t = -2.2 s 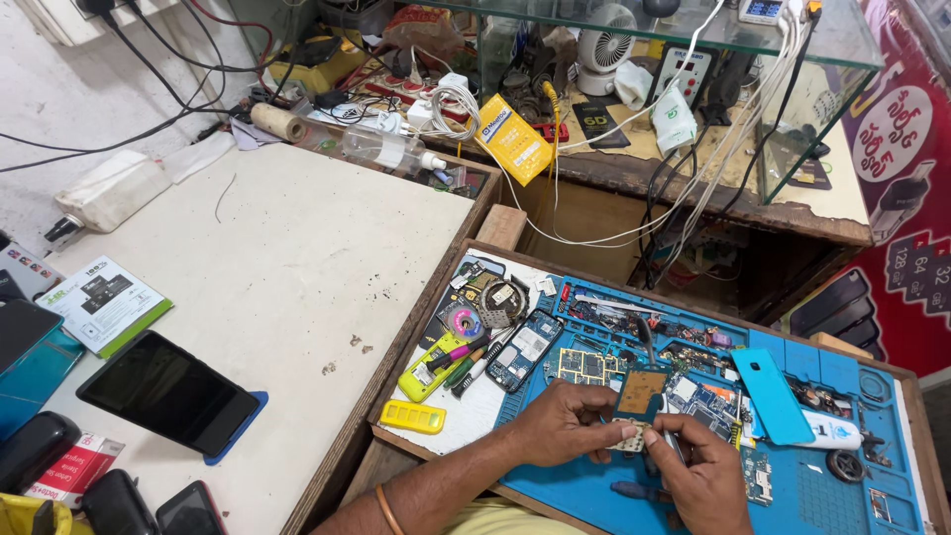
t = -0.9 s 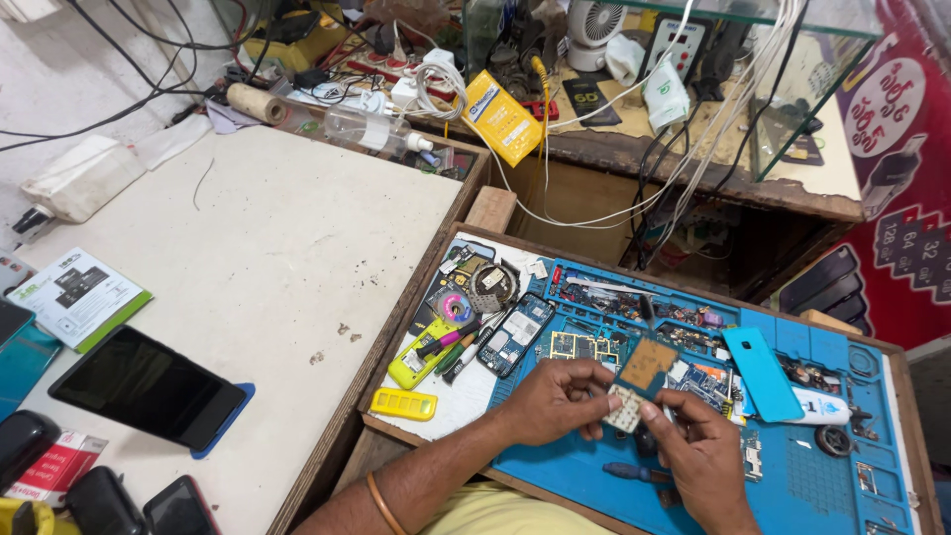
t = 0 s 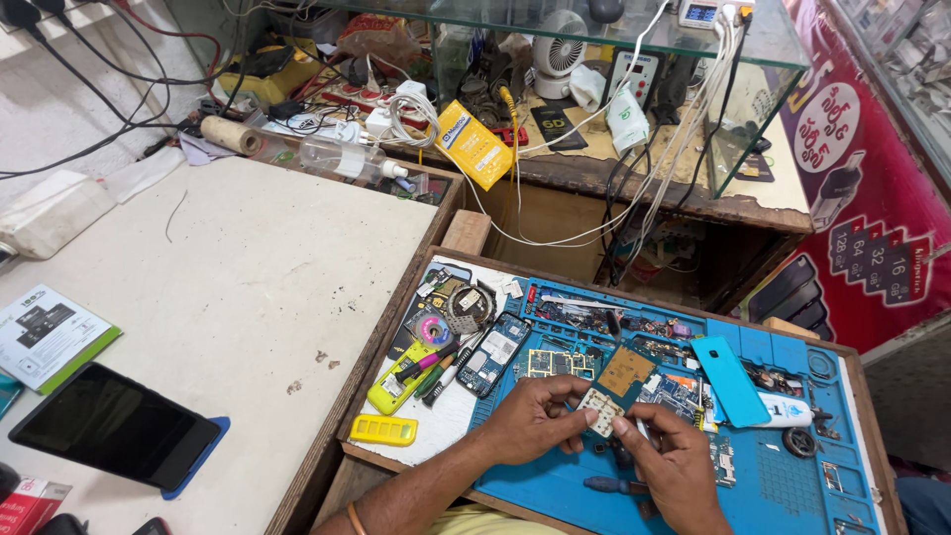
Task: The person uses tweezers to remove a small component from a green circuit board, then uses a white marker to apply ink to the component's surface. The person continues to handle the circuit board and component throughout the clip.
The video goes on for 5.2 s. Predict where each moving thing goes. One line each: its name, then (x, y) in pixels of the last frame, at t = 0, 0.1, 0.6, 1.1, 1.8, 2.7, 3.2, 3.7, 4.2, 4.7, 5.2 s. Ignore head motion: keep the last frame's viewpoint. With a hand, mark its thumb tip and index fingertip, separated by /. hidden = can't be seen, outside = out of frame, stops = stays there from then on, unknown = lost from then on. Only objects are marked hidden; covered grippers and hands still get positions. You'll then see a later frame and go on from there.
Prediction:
left hand: (590, 416)/(601, 397) (591, 413)/(596, 403) (590, 411)/(592, 416) (584, 407)/(592, 406) (586, 411)/(588, 413) (585, 414)/(600, 399) (582, 409)/(585, 408) (579, 410)/(585, 407) (580, 411)/(584, 404) (581, 413)/(595, 392) (582, 415)/(594, 400)

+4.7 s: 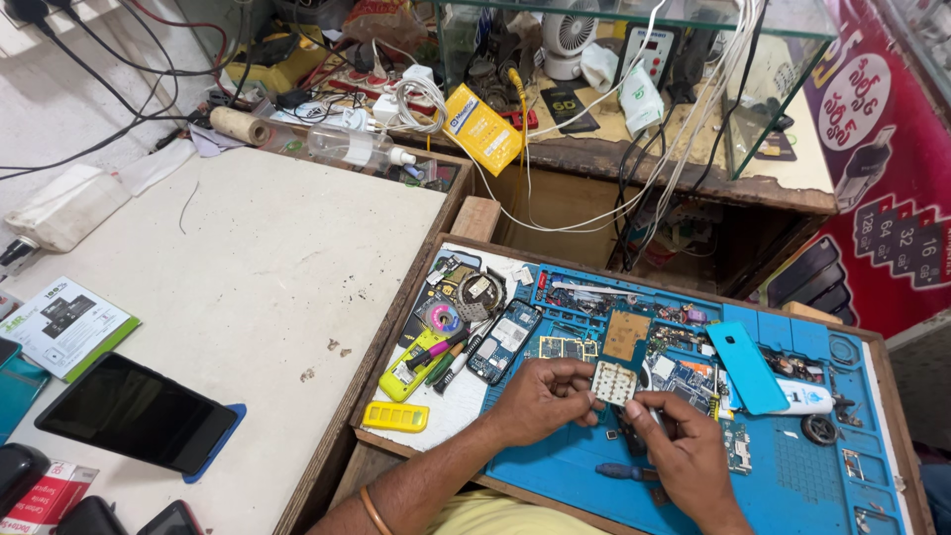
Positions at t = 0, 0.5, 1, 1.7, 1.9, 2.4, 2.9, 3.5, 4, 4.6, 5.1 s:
green phone circuit board with white keypad: (620, 358) (618, 360) (624, 366) (619, 360) (622, 363) (620, 365) (619, 370) (628, 381) (623, 371) stops
left hand: (590, 397)/(604, 376) (590, 399)/(603, 384) (600, 412)/(611, 392) (598, 403)/(609, 387) (599, 407)/(610, 389) (596, 399)/(606, 392) (597, 404)/(600, 400) (603, 418)/(609, 411) (598, 404)/(604, 400) (598, 401)/(595, 408) (601, 412)/(602, 412)

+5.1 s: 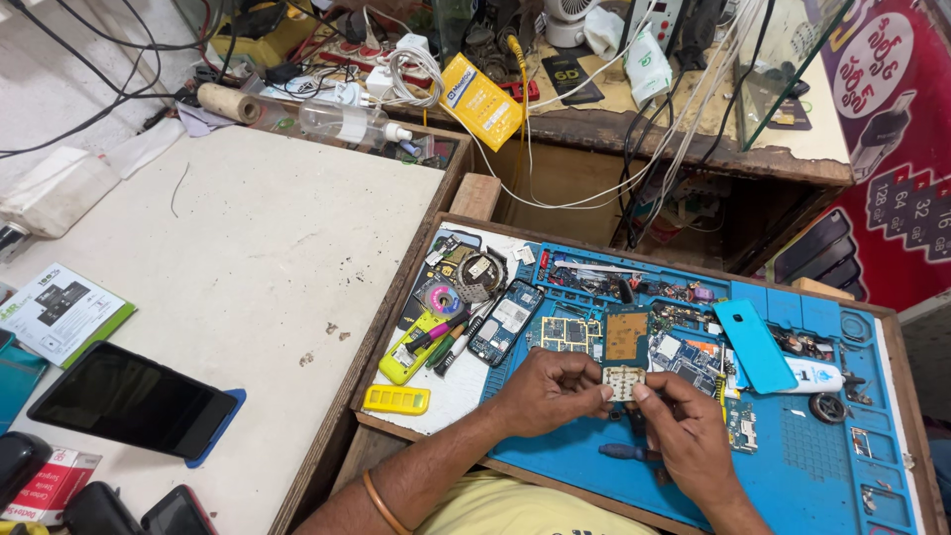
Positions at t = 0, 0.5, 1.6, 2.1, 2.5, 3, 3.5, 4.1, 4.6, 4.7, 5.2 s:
green phone circuit board with white keypad: (624, 357) (628, 362) (625, 366) (617, 361) (617, 362) (619, 354) (585, 311) (581, 319) (589, 357) (589, 358) (571, 349)
white and grey toothbrush with black bristles: hidden (652, 399) (649, 397) hidden hidden hidden (653, 344) (679, 341) (682, 341) (678, 343) (668, 346)
left hand: (605, 394)/(606, 394) (608, 398)/(607, 398) (607, 397)/(601, 403) (600, 381)/(592, 396) (601, 382)/(590, 400) (597, 374)/(591, 391) (571, 337)/(578, 349) (576, 344)/(570, 363) (583, 379)/(559, 390) (583, 379)/(561, 389) (596, 382)/(574, 385)
right hand: (641, 394)/(633, 391) (629, 401)/(627, 391) (627, 397)/(629, 402) (632, 395)/(618, 391) (634, 394)/(621, 398) (635, 390)/(620, 386) (646, 387)/(635, 373) (661, 381)/(656, 375) (663, 381)/(657, 365) (657, 384)/(652, 367) (646, 388)/(641, 373)

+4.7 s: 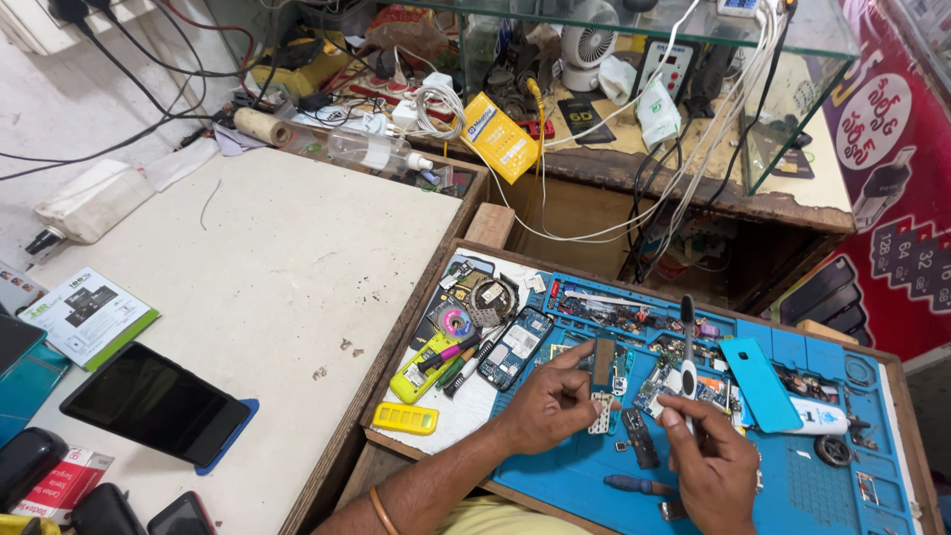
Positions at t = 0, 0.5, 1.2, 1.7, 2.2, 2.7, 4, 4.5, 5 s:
green phone circuit board with white keypad: (602, 386) (584, 375) (564, 360) (567, 350) (560, 362) (575, 367) (593, 382) (593, 393) (588, 394)
white and grey toothbrush with black bristles: (689, 376) (679, 379) (688, 376) (685, 380) (678, 380) (673, 383) (669, 385) (626, 406) (622, 406)
left hand: (595, 407)/(573, 415) (608, 409)/(586, 411) (598, 384)/(563, 301) (556, 339)/(573, 311) (551, 332)/(579, 334) (564, 345)/(585, 332) (601, 400)/(600, 346) (609, 414)/(602, 368) (610, 414)/(599, 365)
right hand: (668, 416)/(663, 399) (658, 420)/(653, 405) (683, 418)/(674, 389) (678, 419)/(664, 397) (666, 420)/(658, 400) (667, 420)/(654, 399) (651, 418)/(650, 400) (614, 442)/(623, 441) (613, 445)/(619, 446)

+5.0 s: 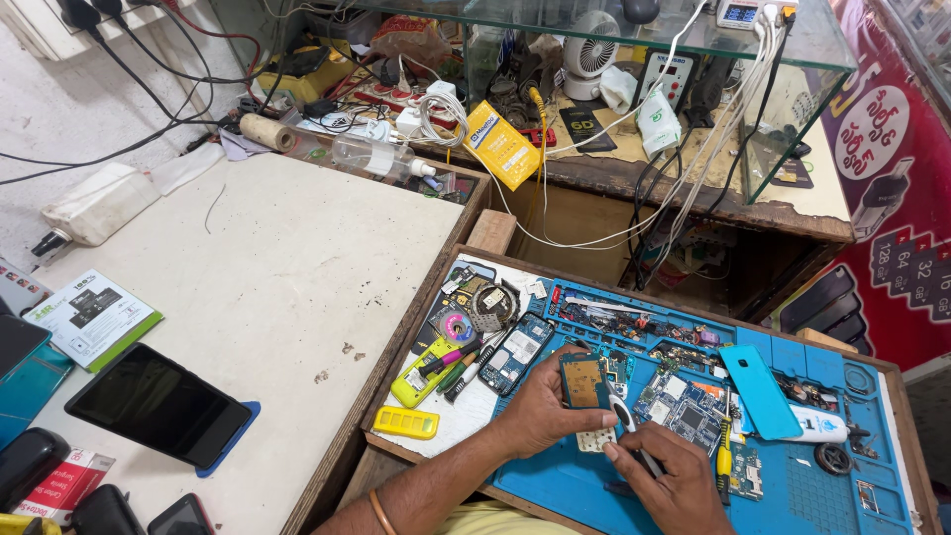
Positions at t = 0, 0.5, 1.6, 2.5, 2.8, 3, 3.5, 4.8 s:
green phone circuit board with white keypad: (588, 401) (587, 401) (593, 394) (611, 424) (610, 424) (609, 420) (604, 410) (628, 406)
white and grey toothbrush with black bristles: (623, 413) (621, 413) (631, 401) (643, 393) (643, 394) (639, 394) (637, 393) (652, 409)
left hand: (609, 421)/(599, 371) (606, 417)/(597, 368) (601, 410)/(601, 368) (615, 438)/(619, 410) (615, 440)/(619, 414) (615, 437)/(616, 410) (610, 425)/(608, 381) (613, 415)/(613, 413)
right hand: (614, 452)/(619, 453) (610, 455)/(617, 452) (625, 444)/(615, 436) (632, 444)/(632, 433) (631, 441)/(632, 433) (629, 441)/(630, 431) (626, 444)/(622, 424) (651, 425)/(643, 422)

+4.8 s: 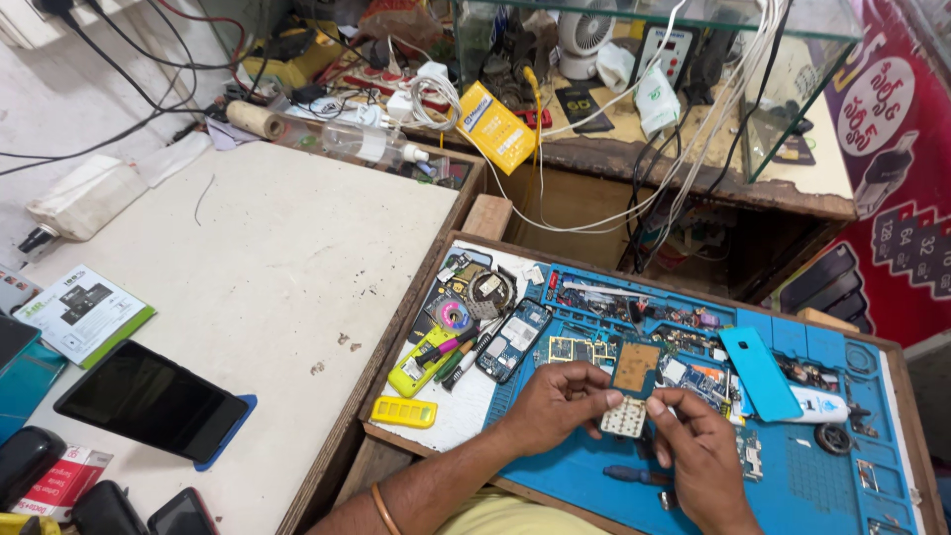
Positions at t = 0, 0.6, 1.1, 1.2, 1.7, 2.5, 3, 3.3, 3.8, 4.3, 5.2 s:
green phone circuit board with white keypad: (630, 389) (628, 390) (619, 397) (618, 396) (607, 380) (571, 330) (580, 337) (586, 346) (590, 353) (595, 356) (595, 359)
white and grey toothbrush with black bristles: (654, 392) (649, 381) (644, 373) (645, 372) (637, 376) (658, 375) (643, 395) stops
small screwdriver with dark blue handle: (636, 474) (636, 474) (636, 474) (636, 474) (636, 474) (636, 474) (644, 453) (696, 429) (699, 458) (654, 441) (690, 415)
left hand: (615, 399)/(616, 397) (615, 400)/(617, 393) (620, 411)/(626, 397) (621, 411)/(625, 397) (608, 388)/(614, 378) (566, 341)/(580, 335) (567, 343)/(582, 340) (583, 357)/(593, 351) (588, 368)/(596, 351) stops
right hand: (653, 408)/(645, 405) (651, 405)/(642, 404) (644, 411)/(633, 407) (643, 411)/(631, 408) (639, 414)/(623, 404) (673, 407)/(671, 388) (648, 474)/(652, 446) (679, 440)/(692, 403) (663, 438)/(687, 435) (631, 433)/(636, 403) (665, 403)/(651, 388)

